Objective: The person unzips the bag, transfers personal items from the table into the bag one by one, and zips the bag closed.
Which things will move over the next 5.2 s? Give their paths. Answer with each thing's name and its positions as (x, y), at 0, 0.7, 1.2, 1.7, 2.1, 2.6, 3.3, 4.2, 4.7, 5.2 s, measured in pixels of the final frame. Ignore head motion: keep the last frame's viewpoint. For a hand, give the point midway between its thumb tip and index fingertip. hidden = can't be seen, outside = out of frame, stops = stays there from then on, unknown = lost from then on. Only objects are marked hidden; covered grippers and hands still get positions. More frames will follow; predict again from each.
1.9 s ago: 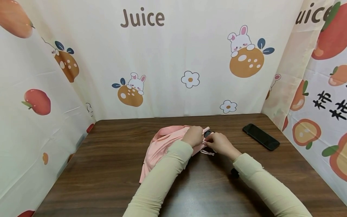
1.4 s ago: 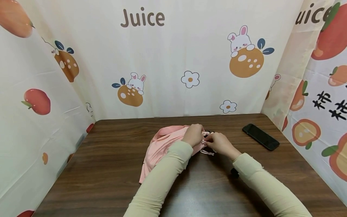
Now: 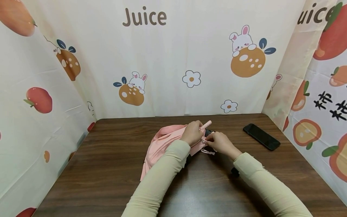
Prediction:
pink waist bag: (169, 140) (166, 139) (183, 148) (182, 148) (182, 148) (180, 148) (178, 148) (176, 149) stops
left hand: (203, 130) (199, 129) (194, 128) (189, 127) (189, 127) (191, 128) (187, 129) (178, 138) (169, 142) (161, 145)

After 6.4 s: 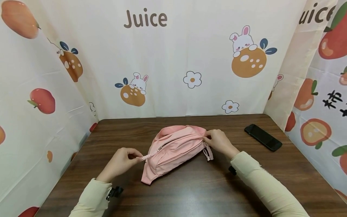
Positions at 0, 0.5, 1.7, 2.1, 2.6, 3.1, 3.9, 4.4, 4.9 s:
left hand: (142, 160) (137, 167) (132, 179) (135, 179) (140, 170) (148, 144) (164, 141) (166, 144) (167, 147)

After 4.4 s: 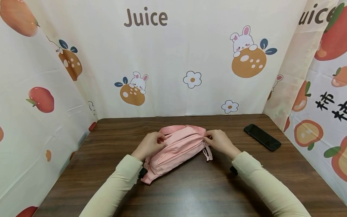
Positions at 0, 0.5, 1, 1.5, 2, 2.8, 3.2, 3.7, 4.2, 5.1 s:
right hand: (204, 140) (204, 140) (205, 140) (219, 132) (240, 125) (264, 132) (272, 137) (277, 143) (278, 145) (274, 145)

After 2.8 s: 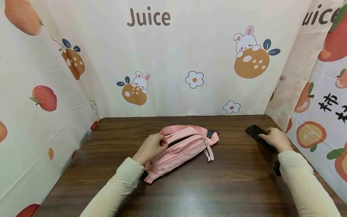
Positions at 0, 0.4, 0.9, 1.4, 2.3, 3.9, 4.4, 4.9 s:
black smartphone: (260, 135) (263, 136) (264, 137) (264, 137) (264, 136) (263, 130) (252, 124) (237, 119)
right hand: (266, 133) (274, 138) (279, 144) (279, 146) (276, 146) (274, 136) (263, 128) (249, 121)

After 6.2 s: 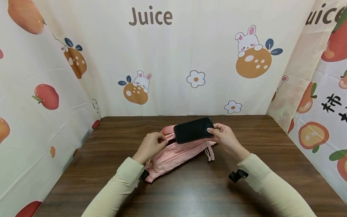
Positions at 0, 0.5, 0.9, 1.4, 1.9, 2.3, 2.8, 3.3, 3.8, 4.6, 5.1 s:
pink waist bag: (179, 151) (178, 150) (178, 151) (177, 157) (176, 159) (176, 158) (177, 157) (177, 154) (177, 152) stops
black smartphone: (194, 130) (190, 129) (188, 131) (186, 139) (184, 142) (180, 143) (179, 143) (179, 140) (177, 140) stops
right hand: (208, 130) (204, 130) (202, 131) (200, 137) (197, 140) (196, 141) (193, 140) (193, 140) (186, 140) (183, 141) (185, 138)

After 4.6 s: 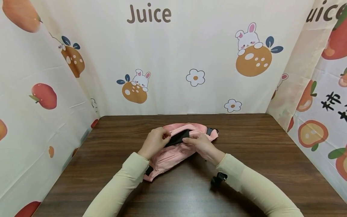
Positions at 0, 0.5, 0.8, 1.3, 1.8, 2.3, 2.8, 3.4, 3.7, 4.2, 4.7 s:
left hand: (170, 139) (170, 138) (170, 137) (170, 138) (171, 139) (171, 143) (171, 146) (170, 144) (169, 145) (168, 144) (161, 145)
right hand: (183, 141) (184, 137) (186, 136) (185, 141) (188, 142) (188, 143) (188, 144) (191, 146) (189, 144) (188, 143) (179, 143)

